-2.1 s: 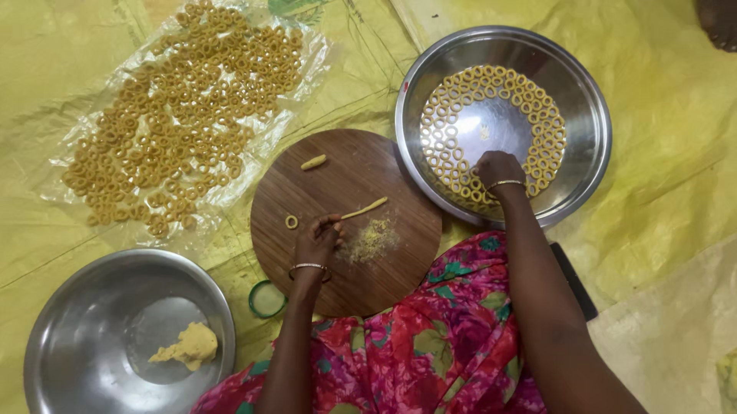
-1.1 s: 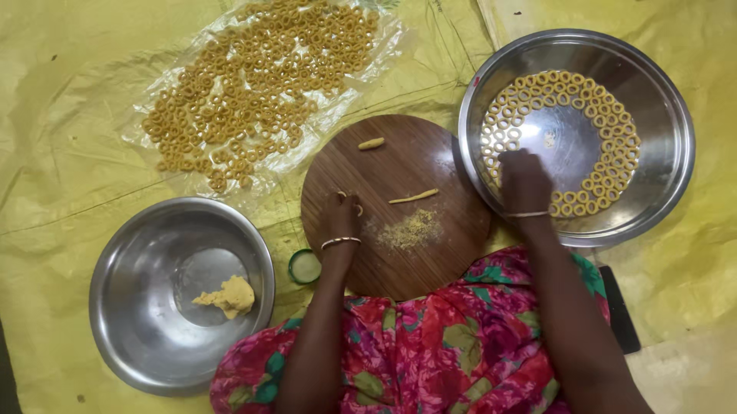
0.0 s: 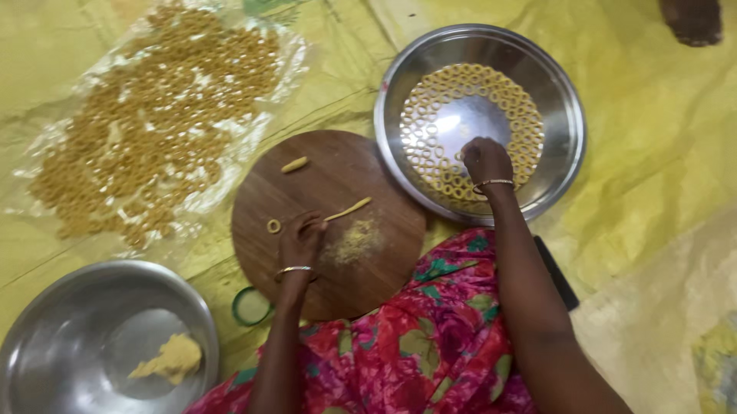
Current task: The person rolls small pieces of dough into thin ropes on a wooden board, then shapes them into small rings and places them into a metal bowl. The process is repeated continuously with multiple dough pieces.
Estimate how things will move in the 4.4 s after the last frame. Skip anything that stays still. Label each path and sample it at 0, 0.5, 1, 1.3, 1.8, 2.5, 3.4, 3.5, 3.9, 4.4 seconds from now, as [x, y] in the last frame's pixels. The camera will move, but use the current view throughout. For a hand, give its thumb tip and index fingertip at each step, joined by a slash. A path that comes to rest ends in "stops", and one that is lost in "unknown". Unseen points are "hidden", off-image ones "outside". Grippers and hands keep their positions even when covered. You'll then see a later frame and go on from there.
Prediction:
small dough ring: [274, 227] [274, 227] [274, 227] [274, 227] [304, 218] [344, 207] hidden hidden hidden hidden
left hand: [322, 226]/[316, 215] [322, 224]/[316, 214] [321, 224]/[316, 215] [259, 228]/[256, 216] [277, 231]/[269, 223] [321, 225]/[315, 212] [316, 224]/[312, 215] stops
right hand: [462, 153]/[462, 152] [471, 165]/[469, 167] [474, 161]/[472, 162] [453, 156]/[447, 153] [363, 211]/[354, 201] [355, 209]/[352, 204] [484, 162]/[477, 163] [483, 162]/[476, 164] [484, 160]/[479, 161] [487, 167]/[481, 165]

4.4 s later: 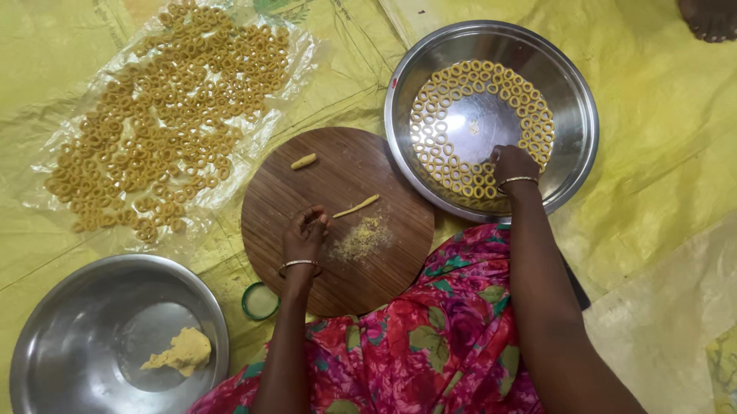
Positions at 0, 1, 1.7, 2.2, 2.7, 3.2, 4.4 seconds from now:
thin dough rope: [357, 207] [337, 206] [305, 207] [313, 212] [322, 210] [322, 207] [332, 203]
left hand: [324, 217]/[320, 208] [278, 208]/[275, 201] [235, 228]/[236, 218] [249, 210]/[250, 201] [256, 209]/[257, 201] [261, 208]/[262, 200] [274, 208]/[276, 202]
right hand: [500, 165]/[493, 163] [350, 209]/[344, 201] [313, 234]/[303, 199] [323, 238]/[314, 205] [331, 246]/[324, 209] [335, 230]/[331, 196] [354, 226]/[352, 190]

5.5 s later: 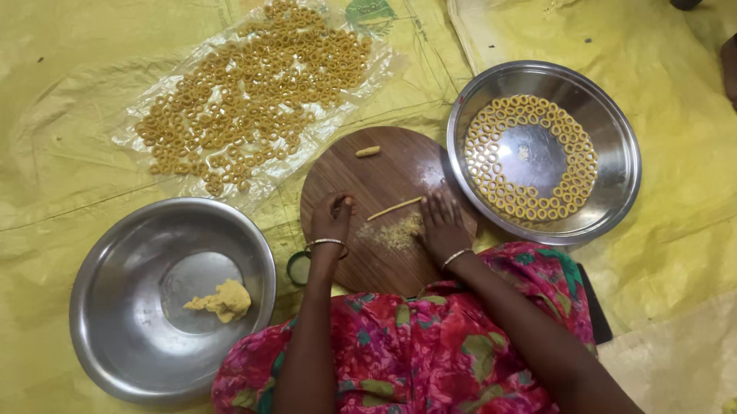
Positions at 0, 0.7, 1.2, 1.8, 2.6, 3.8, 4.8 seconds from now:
thin dough rope: [397, 207] [404, 199] [400, 190] [390, 193] [380, 195] [389, 193] [407, 198]
right hand: [416, 234]/[426, 200] [449, 199]/[444, 175] [421, 201]/[430, 172] [399, 199]/[410, 169] [386, 209]/[395, 178] [358, 222]/[361, 195] [359, 211]/[353, 201]

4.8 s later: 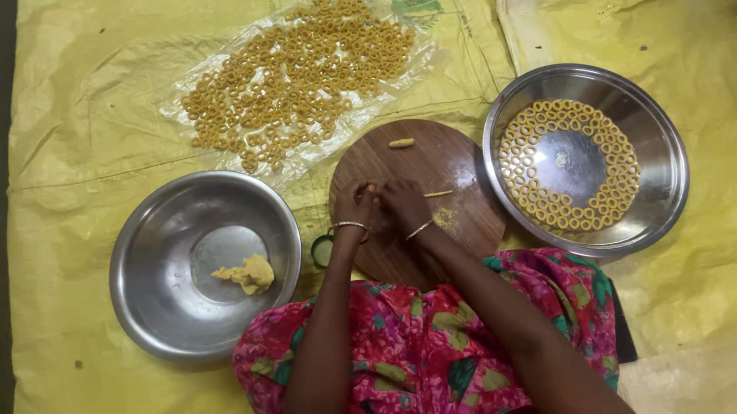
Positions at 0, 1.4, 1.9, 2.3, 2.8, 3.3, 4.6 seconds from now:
thin dough rope: [431, 194] [408, 196] [413, 195] [414, 193] [415, 193] [415, 194] hidden
left hand: [372, 188]/[374, 184] [398, 204]/[397, 201] [402, 204]/[402, 201] [402, 203]/[404, 202] [406, 207]/[405, 204] [405, 208]/[404, 207] [391, 193]/[390, 189]
right hand: [382, 203]/[377, 192] [420, 209]/[414, 202] [421, 206]/[416, 202] [419, 208]/[413, 203] [418, 209]/[413, 205] [417, 212]/[414, 206] [445, 190]/[449, 185]

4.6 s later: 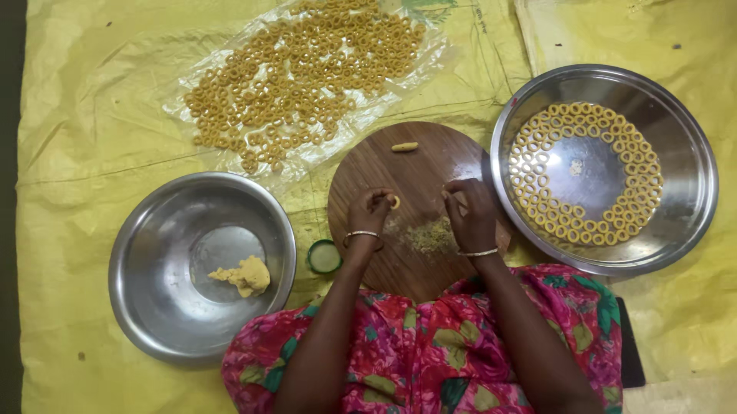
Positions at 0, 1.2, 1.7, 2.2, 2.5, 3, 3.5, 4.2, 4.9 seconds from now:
small dough ring: [394, 201] [412, 217] [412, 219] [411, 218] [414, 215] [407, 209] [408, 208] [374, 188] [369, 192]
left hand: [392, 195]/[390, 190] [407, 209]/[405, 201] [405, 213]/[404, 202] [407, 213]/[402, 201] [401, 210]/[400, 201] [399, 206]/[396, 198] [403, 206]/[399, 196] [379, 199]/[377, 192] [396, 200]/[394, 196]
right hand: [446, 196]/[449, 190] [420, 213]/[416, 207] [420, 214]/[415, 210] [419, 213]/[415, 208] [421, 211]/[417, 205] [424, 208]/[418, 201] [427, 203]/[423, 196] [427, 195]/[429, 190] [422, 210]/[420, 204]

